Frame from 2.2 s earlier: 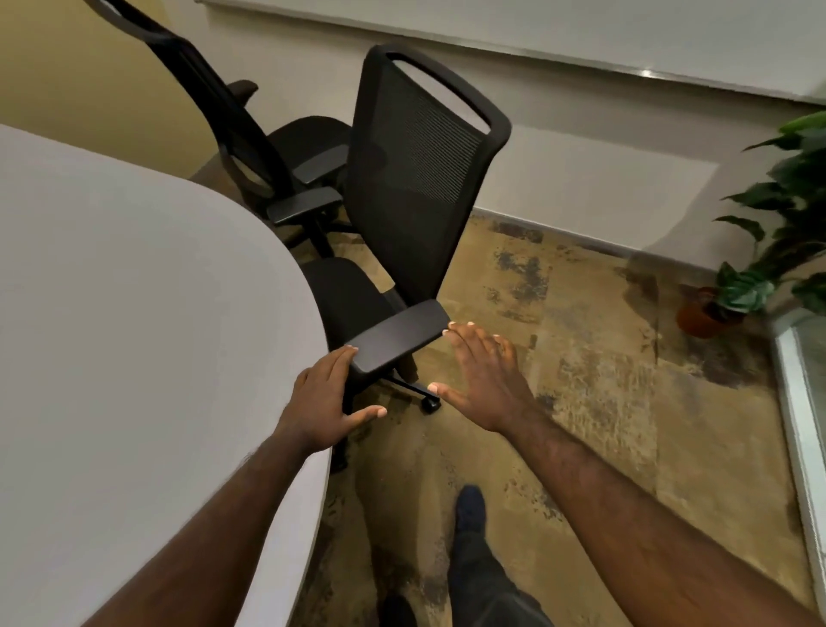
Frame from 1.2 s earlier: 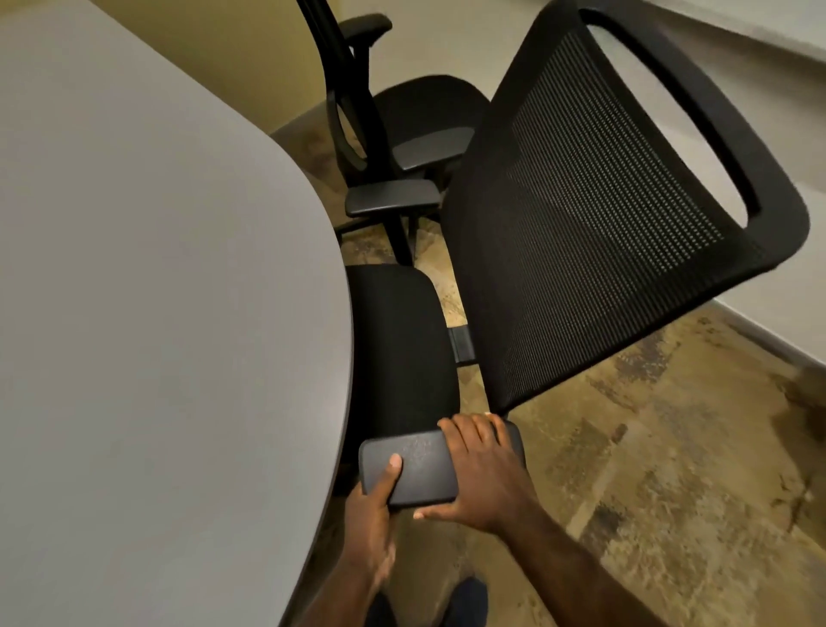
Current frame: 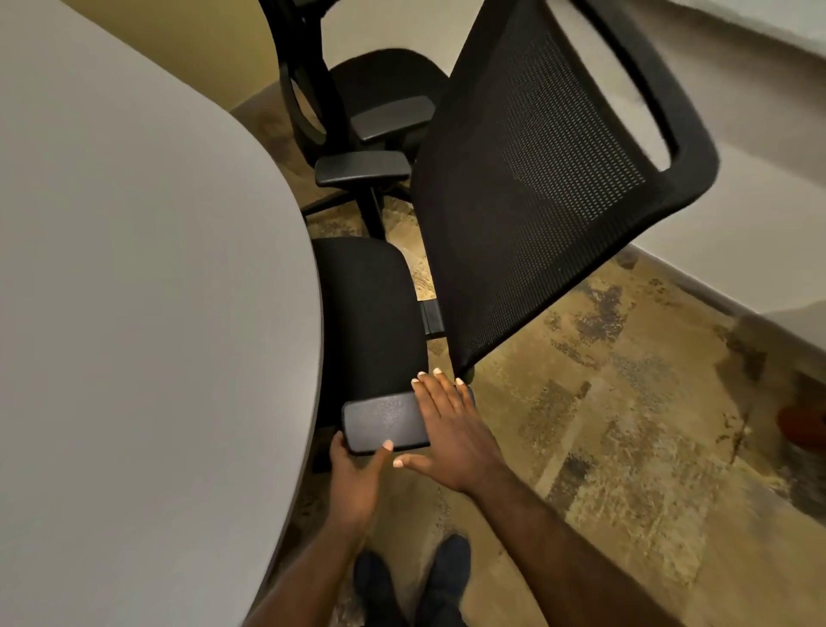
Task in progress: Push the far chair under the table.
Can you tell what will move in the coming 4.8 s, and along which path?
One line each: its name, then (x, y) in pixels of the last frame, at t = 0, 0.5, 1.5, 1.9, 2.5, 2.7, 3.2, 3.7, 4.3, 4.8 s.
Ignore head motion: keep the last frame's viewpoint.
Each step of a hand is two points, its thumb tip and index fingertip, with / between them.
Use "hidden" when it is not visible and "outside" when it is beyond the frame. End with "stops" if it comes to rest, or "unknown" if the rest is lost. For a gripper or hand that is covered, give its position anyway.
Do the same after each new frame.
black mesh-back office chair: (458, 265) (458, 265) (458, 265) (462, 265) (442, 259) (438, 263) (412, 271) (369, 272) (345, 277) (336, 278)
left hand: (390, 444)/(347, 428) (407, 426)/(355, 347) (652, 121)/(578, 81) (644, 66)/(588, 60) (657, 91)/(645, 111) (637, 122)/(638, 128) (580, 129)/(575, 138) (490, 138)/(494, 138) (437, 136)/(441, 138) (419, 132)/(421, 129)
right hand: (392, 457)/(418, 374) (447, 450)/(493, 323) (705, 44)/outside (609, 32)/outside (564, 39)/(561, 30) (551, 38)/(550, 34) (509, 44)/(501, 37) (440, 48)/(432, 40) (380, 50)/(382, 34) (361, 45)/(360, 29)

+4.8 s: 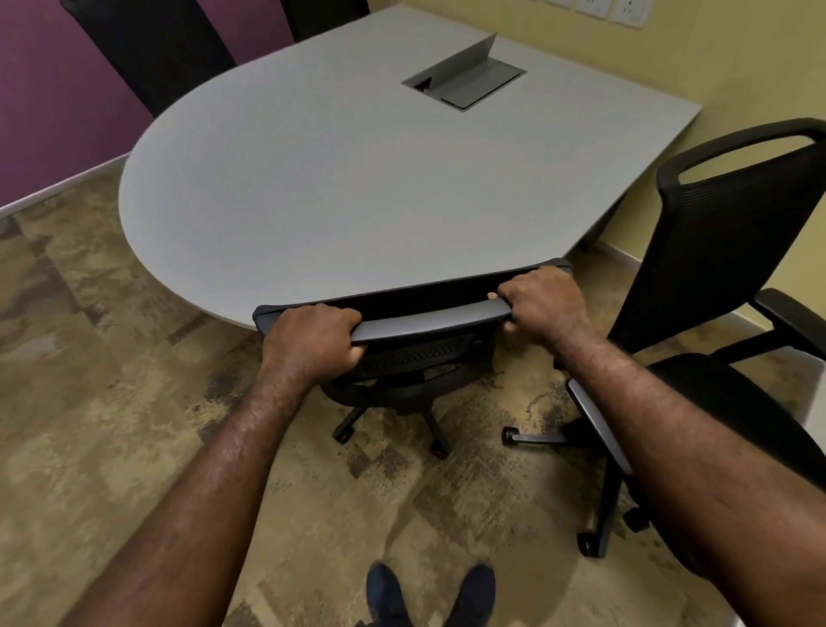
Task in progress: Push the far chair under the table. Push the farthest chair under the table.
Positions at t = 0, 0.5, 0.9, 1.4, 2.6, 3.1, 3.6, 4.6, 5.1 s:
black mesh-back office chair: (410, 358) (412, 364) (474, 353) stops
black mesh-back office chair: (703, 349) (703, 349) (703, 349) (703, 349) (703, 349) (703, 349) (703, 349) (658, 373) (678, 382)
left hand: (359, 341)/(349, 337) (371, 354)/(357, 344) (449, 319)/(433, 265) (666, 207)/(669, 143) (734, 106)/(742, 90) (785, 127)/(753, 152) (782, 131)/(765, 140) (677, 173)/(677, 208) (677, 191)/(672, 177)
right hand: (501, 315)/(513, 310) (497, 335)/(506, 310) (562, 334)/(604, 267) (782, 268)/outside (725, 130)/(801, 116) (660, 146)/(729, 145) (673, 155)/(695, 163) (649, 271)/(665, 262) (677, 304)/(709, 292)

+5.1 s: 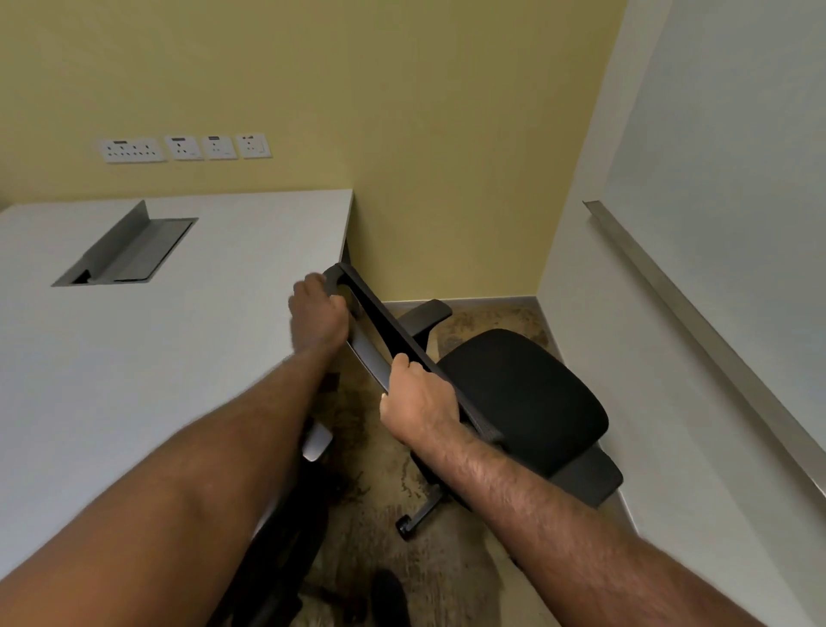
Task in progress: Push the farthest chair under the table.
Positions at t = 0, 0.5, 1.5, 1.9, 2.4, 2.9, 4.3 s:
black mesh-back office chair: (465, 394) (457, 400) (480, 422) (467, 415) (446, 374) (436, 338) (382, 294)
left hand: (333, 296)/(324, 285) (329, 305)/(350, 308) (419, 403)/(417, 394) (428, 391)/(422, 385) (428, 328)/(419, 326) (449, 276)/(437, 276) (440, 186)/(435, 192)
right hand: (386, 390)/(401, 364) (396, 401)/(410, 401) (536, 449)/(551, 452) (539, 421)/(555, 418) (521, 333)/(529, 327) (520, 262)/(523, 259) (449, 174)/(444, 173)

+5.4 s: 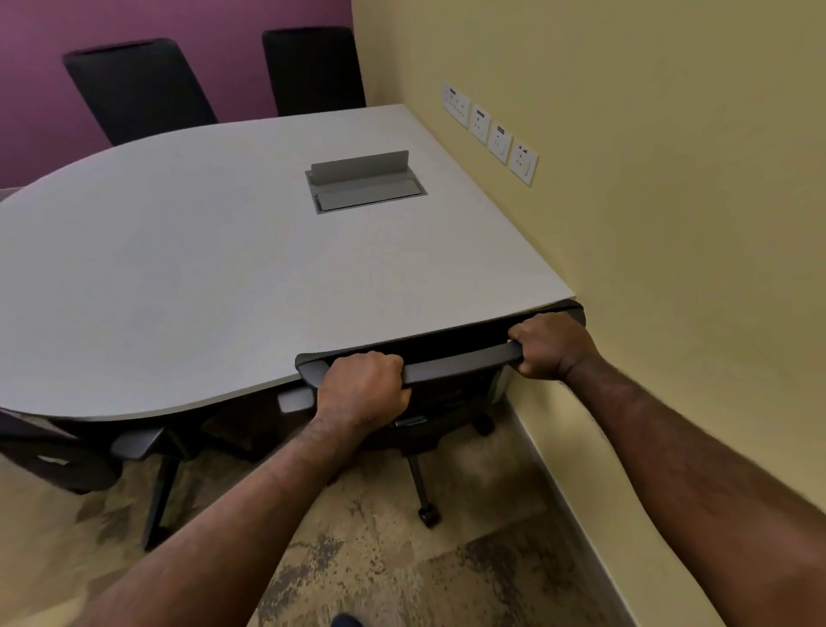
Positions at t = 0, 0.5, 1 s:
black mesh-back office chair: (426, 394) (406, 365) (421, 349)
left hand: (408, 379)/(394, 374) (396, 347)/(384, 344) (409, 332)/(396, 332)
right hand: (516, 358)/(520, 347) (507, 333)/(508, 324) (510, 317)/(513, 309)

